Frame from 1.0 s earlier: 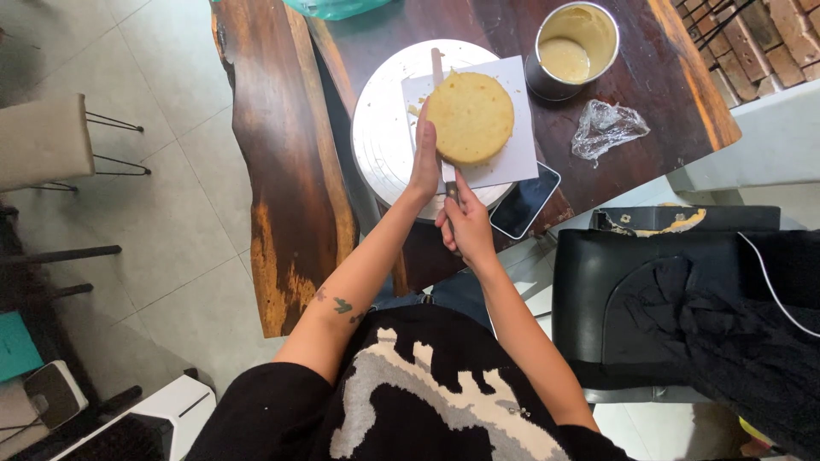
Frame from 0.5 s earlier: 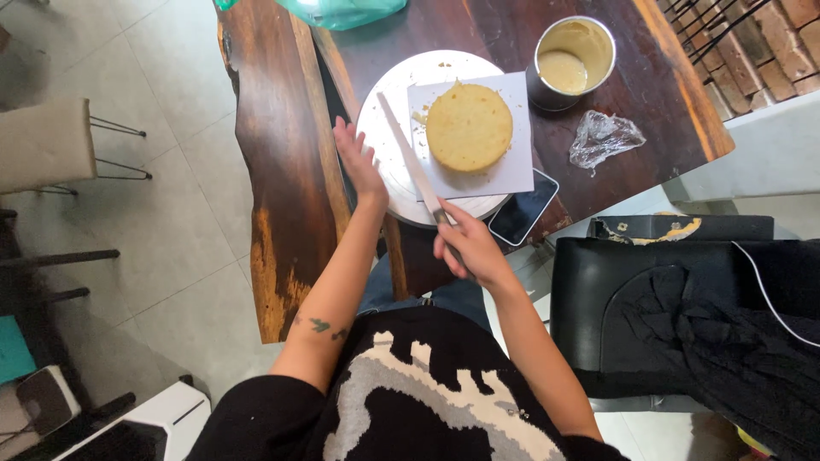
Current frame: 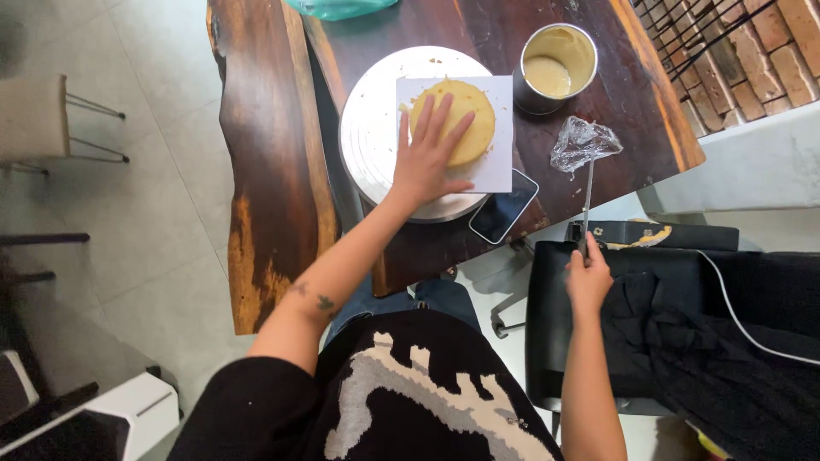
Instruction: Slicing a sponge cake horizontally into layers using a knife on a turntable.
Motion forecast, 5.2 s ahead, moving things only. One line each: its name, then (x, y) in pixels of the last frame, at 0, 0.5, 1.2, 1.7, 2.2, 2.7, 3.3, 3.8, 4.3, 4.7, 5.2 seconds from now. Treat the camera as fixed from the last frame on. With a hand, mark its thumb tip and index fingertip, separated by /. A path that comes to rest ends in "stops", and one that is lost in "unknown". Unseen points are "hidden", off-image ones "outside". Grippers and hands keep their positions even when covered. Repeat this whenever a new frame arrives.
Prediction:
long serrated knife: (588, 205) (572, 180) (590, 167) (596, 145) (596, 137) stops
round sponge cake layer: (452, 122) (453, 116) (396, 68) (529, 78) (638, 69) (585, 20) (562, 50) (565, 38) outside stops
round sponge cake layer: hidden hidden (448, 129) (448, 129) (448, 129) (448, 129) (451, 131) (454, 130) (455, 121) (545, 87) (569, 53)
left hand: (466, 189)/(473, 115) (463, 132)/(460, 100) (387, 88)/(384, 79) (503, 117)/(476, 103) (604, 113)/(550, 90) (426, 170)/(399, 170) (433, 157)/(416, 161) (447, 143)/(420, 157) (451, 134)/(417, 148) (539, 108)/(491, 110) (498, 142)/(465, 113)
right hand: (576, 254)/(586, 234) (550, 224)/(566, 197) (565, 217)/(584, 188) (580, 170)/(594, 153) (606, 108)/(605, 85) (562, 61)/(573, 33) (546, 92)/(542, 73) (555, 71)/(543, 64) (556, 51)/(545, 44) (558, 81)/(542, 59) (573, 54)/(578, 28)

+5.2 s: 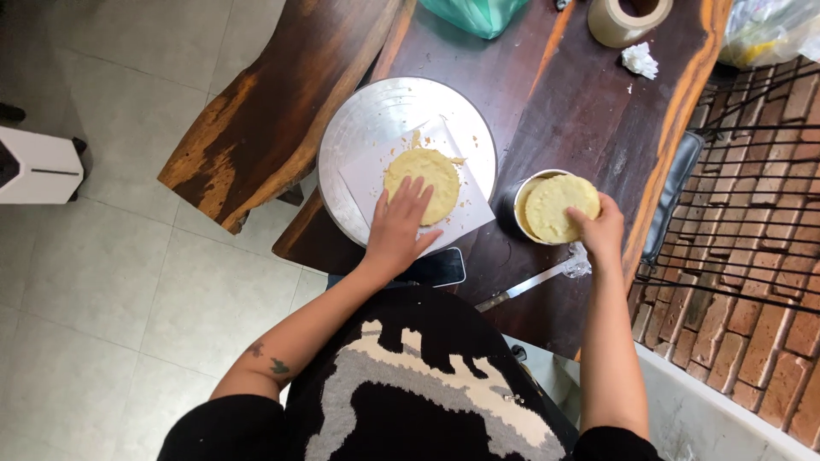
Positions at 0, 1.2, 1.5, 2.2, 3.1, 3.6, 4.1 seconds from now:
round sponge cake layer: (562, 209) (542, 211) (542, 211) (542, 211) (542, 211) hidden hidden
left hand: (441, 230)/(433, 187) (424, 217)/(432, 202) (416, 196)/(406, 181) (367, 210)/(425, 196) (305, 450)/(330, 435) unknown
right hand: (569, 211)/(590, 195) (563, 199)/(570, 196) (565, 195)/(582, 166) (548, 238)/(575, 211) outside outside outside

